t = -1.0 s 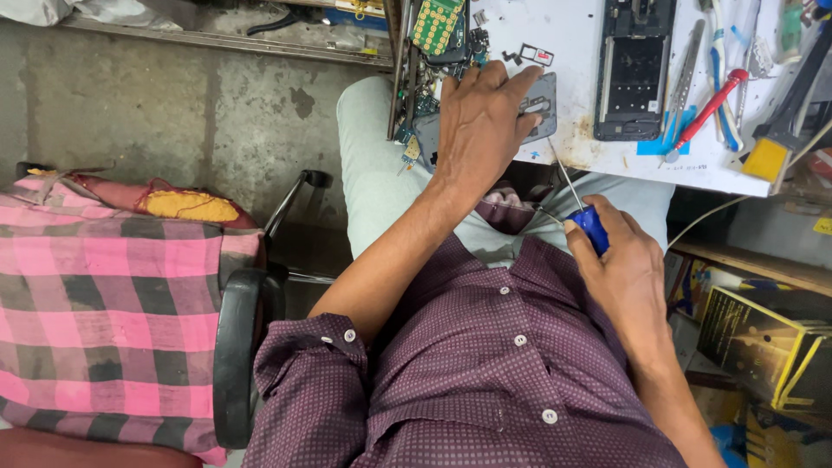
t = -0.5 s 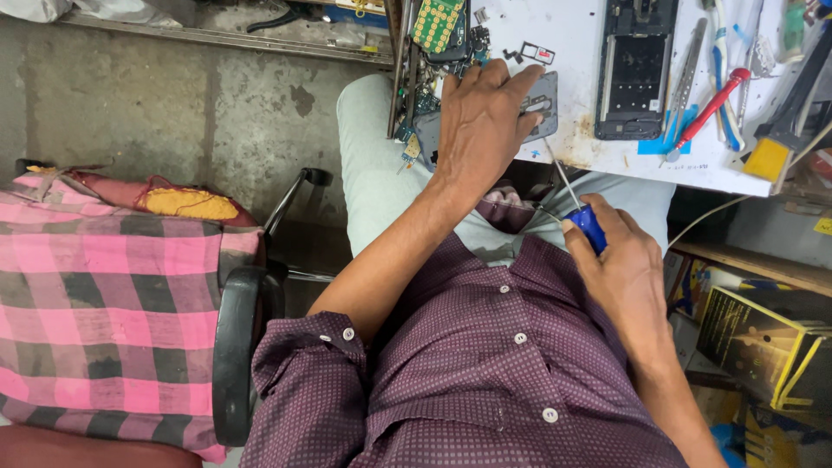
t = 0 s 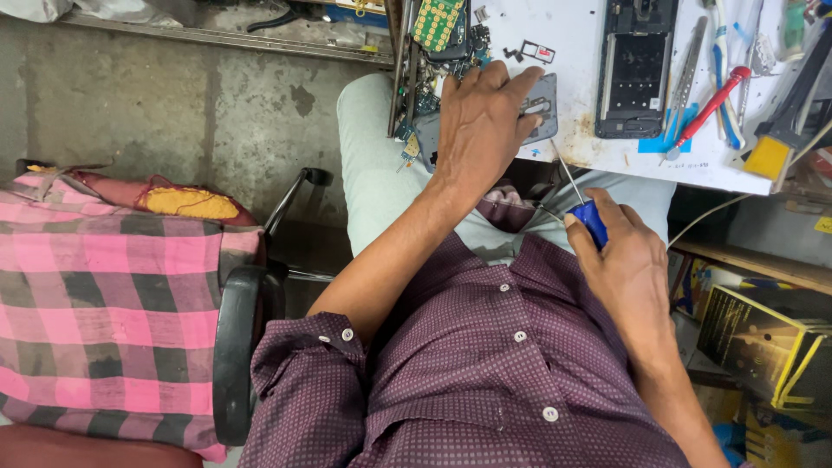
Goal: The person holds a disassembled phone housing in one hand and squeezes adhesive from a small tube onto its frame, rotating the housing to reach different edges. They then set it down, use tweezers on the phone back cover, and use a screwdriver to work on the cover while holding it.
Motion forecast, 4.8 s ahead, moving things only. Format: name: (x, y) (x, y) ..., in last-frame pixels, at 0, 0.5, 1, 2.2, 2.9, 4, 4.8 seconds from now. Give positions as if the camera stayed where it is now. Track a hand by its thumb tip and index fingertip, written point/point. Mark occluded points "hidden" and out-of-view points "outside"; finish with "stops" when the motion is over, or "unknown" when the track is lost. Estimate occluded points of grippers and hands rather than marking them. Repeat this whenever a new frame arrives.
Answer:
grey phone back cover: (494, 117) (494, 115) (494, 116) (494, 120) (492, 120) (492, 119) (496, 88)
blue-handled screwdriver: (585, 212) (583, 213) (583, 216) (575, 219) (571, 221) (590, 205) (617, 214)
left hand: (535, 122)/(535, 67) (535, 120)/(536, 64) (537, 121)/(536, 64) (537, 122)/(537, 66) (536, 123)/(535, 66) (533, 125)/(535, 68) (539, 111)/(572, 51)
right hand: (571, 221)/(588, 191) (569, 221)/(587, 190) (570, 221)/(589, 192) (561, 230)/(573, 197) (560, 232)/(574, 199) (576, 211)/(595, 181) (605, 218)/(620, 189)

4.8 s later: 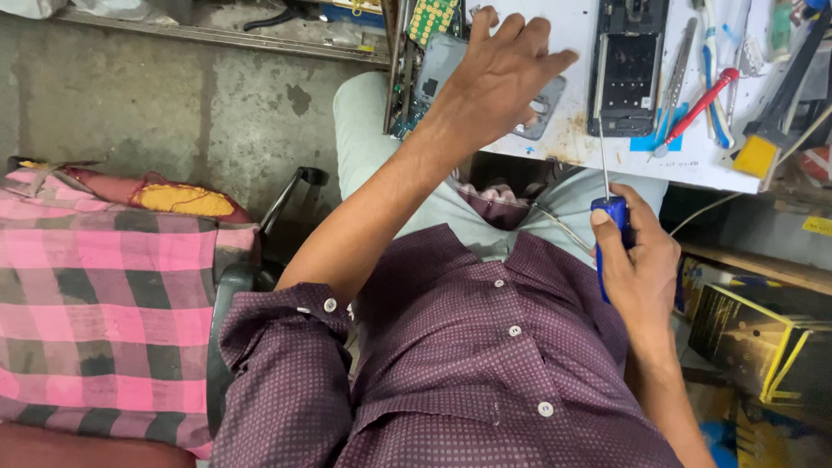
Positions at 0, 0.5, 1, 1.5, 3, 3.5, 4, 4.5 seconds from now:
grey phone back cover: (491, 86) (489, 89) (497, 82) (500, 63) (508, 69) stops
blue-handled screwdriver: (610, 212) (580, 163) (564, 159) (558, 162) (560, 215) (561, 215) (548, 213) (546, 213)
left hand: (534, 109)/(567, 50) (442, 101)/(412, 70) (448, 74)/(428, 53) (507, 97)/(498, 69) (499, 84)/(485, 41) (500, 84)/(483, 40) (498, 85)/(483, 46) (497, 82)/(483, 48)
right hand: (599, 216)/(613, 188) (582, 164)/(580, 139) (564, 154)/(562, 132) (559, 160)/(559, 138) (544, 221)/(561, 196) (545, 222)/(561, 197) (533, 221)/(552, 190) (533, 222)/(549, 192)

